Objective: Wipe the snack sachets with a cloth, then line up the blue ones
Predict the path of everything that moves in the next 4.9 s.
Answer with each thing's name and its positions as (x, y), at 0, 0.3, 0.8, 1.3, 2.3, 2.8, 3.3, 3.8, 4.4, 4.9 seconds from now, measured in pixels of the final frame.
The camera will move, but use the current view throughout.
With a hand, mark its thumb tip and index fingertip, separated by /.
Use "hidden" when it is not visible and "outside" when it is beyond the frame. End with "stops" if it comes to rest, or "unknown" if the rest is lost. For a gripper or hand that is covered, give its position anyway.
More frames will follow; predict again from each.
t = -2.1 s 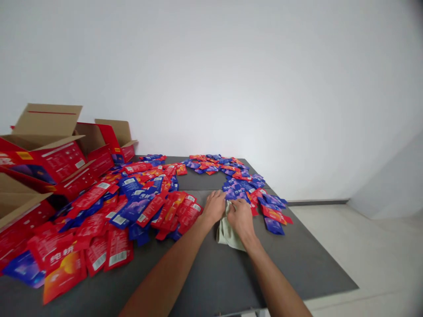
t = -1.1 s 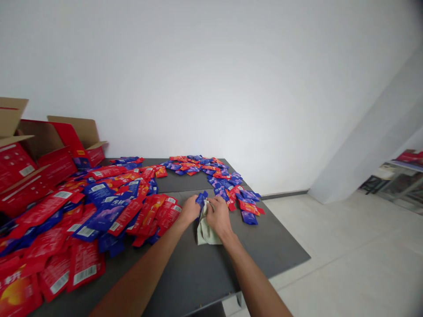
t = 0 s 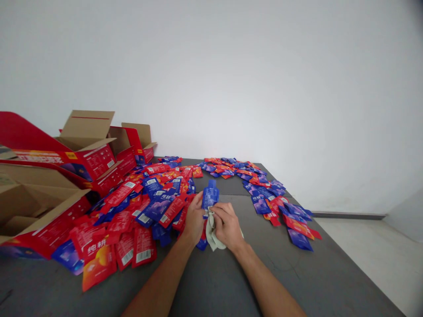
pale green cloth: (213, 234) (216, 233) (220, 229) (214, 239) (226, 246) (261, 242) (262, 242) (254, 237) (225, 227) (221, 232)
blue snack sachet: (210, 197) (213, 201) (222, 206) (213, 201) hidden hidden hidden hidden hidden hidden
blue snack sachet: (260, 204) (260, 204) (260, 204) (260, 204) (260, 204) (262, 204) (255, 203) (238, 201) (220, 205) (219, 201)
left hand: (209, 209)/(206, 190) (212, 212)/(210, 193) (216, 204)/(220, 198) (213, 204)/(214, 195) (216, 209)/(220, 201) (258, 213)/(265, 201) (259, 215)/(262, 210) (237, 208)/(240, 198) (221, 219)/(223, 197) (215, 217)/(219, 197)
right hand: (218, 213)/(209, 208) (224, 212)/(219, 204) (227, 208)/(221, 200) (217, 211)/(210, 207) (227, 214)/(221, 212) (266, 213)/(264, 204) (267, 219)/(264, 210) (259, 212)/(254, 205) (230, 202)/(222, 196) (224, 208)/(216, 202)

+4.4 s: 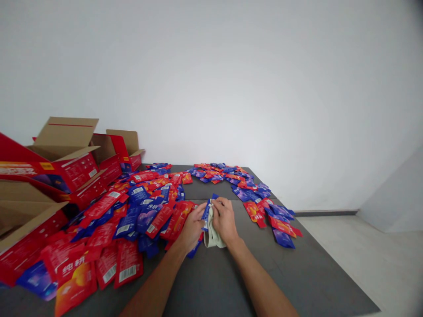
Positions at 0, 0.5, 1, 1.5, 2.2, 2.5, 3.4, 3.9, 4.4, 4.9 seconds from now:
pale green cloth: (213, 232) (209, 237) (210, 238) (204, 245) (203, 248) (186, 248) (231, 252) (256, 253) (254, 252) (241, 249)
blue snack sachet: (208, 210) (208, 206) (203, 208) (203, 206) (201, 202) (173, 199) (144, 214) stops
red snack sachet: (254, 212) (254, 212) (254, 212) (254, 212) (254, 212) (254, 212) (254, 212) (253, 207) (244, 215) (232, 217)
left hand: (208, 224)/(211, 202) (203, 222)/(207, 202) (202, 217)/(201, 198) (197, 204)/(202, 202) (199, 208)/(201, 199) (176, 209)/(173, 196) (222, 215)/(227, 207) (251, 224)/(262, 214) (246, 226)/(247, 217) (233, 219)/(231, 220)
right hand: (217, 207)/(210, 201) (211, 212)/(204, 207) (216, 211)/(213, 205) (205, 217)/(200, 211) (202, 217)/(194, 214) (185, 214)/(177, 211) (233, 218)/(228, 217) (262, 223)/(256, 218) (259, 224)/(254, 221) (246, 220)/(241, 215)

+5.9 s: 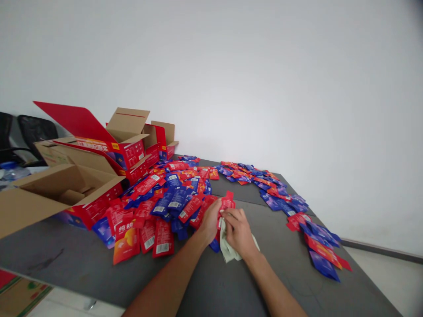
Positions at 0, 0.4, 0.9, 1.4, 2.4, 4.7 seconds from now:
pale green cloth: (229, 247) (231, 244) (241, 235) (226, 253) (273, 278) (269, 258)
red snack sachet: (226, 205) (226, 211) (235, 216) (216, 210) (183, 201) (183, 201)
red and orange snack sachet: (326, 253) (326, 253) (326, 253) (326, 253) (326, 253) (253, 223)
left hand: (223, 202)/(226, 204) (227, 209)/(224, 198) (237, 207)/(243, 208) unknown
right hand: (229, 220)/(219, 214) (239, 218)/(235, 212) (248, 212)/(245, 205) (225, 219)/(217, 213) (278, 236)/(271, 233) (258, 224)/(254, 209)

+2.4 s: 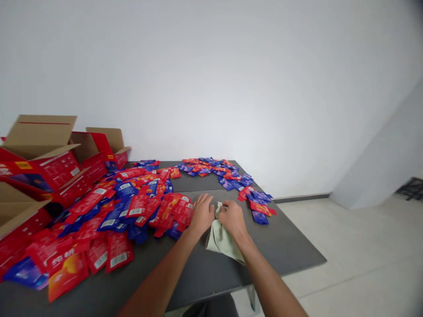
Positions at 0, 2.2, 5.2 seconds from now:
pale green cloth: (221, 239) (224, 227) (195, 225)
blue snack sachet: hidden (209, 196) (190, 191)
red and orange snack sachet: (262, 209) (210, 204) (209, 198)
blue snack sachet: hidden (217, 191) (208, 191)
left hand: (211, 206)/(214, 197) (211, 209)/(210, 203) (185, 212)/(188, 191)
right hand: (223, 207)/(219, 206) (214, 204)/(211, 193) (186, 204)/(180, 202)

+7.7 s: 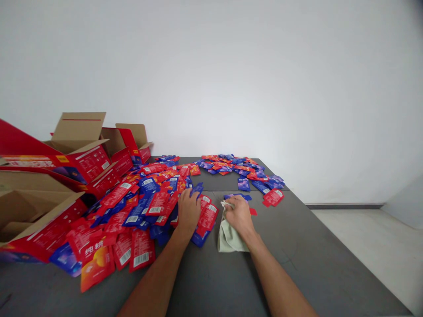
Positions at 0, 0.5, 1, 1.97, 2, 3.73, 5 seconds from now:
pale green cloth: (229, 235) (236, 235) (232, 225) (226, 235) (226, 235) (219, 228) (240, 237)
red and orange snack sachet: (251, 211) (240, 203) (231, 196) (212, 195) (212, 195) (214, 209) (213, 199)
left hand: (199, 198)/(201, 193) (232, 216)/(241, 209) (222, 200)/(224, 204) (210, 215)/(213, 193) (209, 215)/(212, 193) (214, 200)/(221, 197) (233, 223)/(232, 214)
right hand: (228, 206)/(223, 204) (239, 204)/(236, 200) (237, 197)/(233, 195) (213, 210)/(206, 207) (212, 210)/(206, 207) (224, 201)/(220, 195) (240, 212)/(237, 207)

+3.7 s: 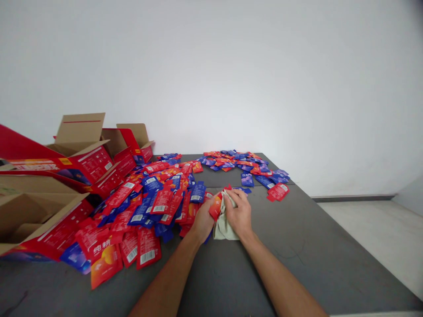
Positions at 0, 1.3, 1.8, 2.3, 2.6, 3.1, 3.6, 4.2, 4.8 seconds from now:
pale green cloth: (223, 225) (245, 232) (243, 231) (233, 232) (231, 227) (229, 227) (233, 232) (226, 229) (226, 232)
red and orange snack sachet: (217, 205) (216, 195) (216, 195) hidden hidden hidden hidden hidden hidden
blue snack sachet: hidden (233, 208) (228, 207) (225, 205) (222, 204) (219, 206) (218, 191) (214, 195) (214, 198)
left hand: (217, 196)/(225, 193) (237, 219)/(236, 210) (230, 213)/(228, 204) unknown
right hand: (227, 197)/(223, 192) (244, 207)/(241, 203) (239, 202)/(235, 199) (216, 207)/(211, 203) (228, 197)/(223, 194) (227, 198)/(222, 194) (213, 210)/(205, 208) (224, 200)/(219, 196) (218, 205)/(213, 203)

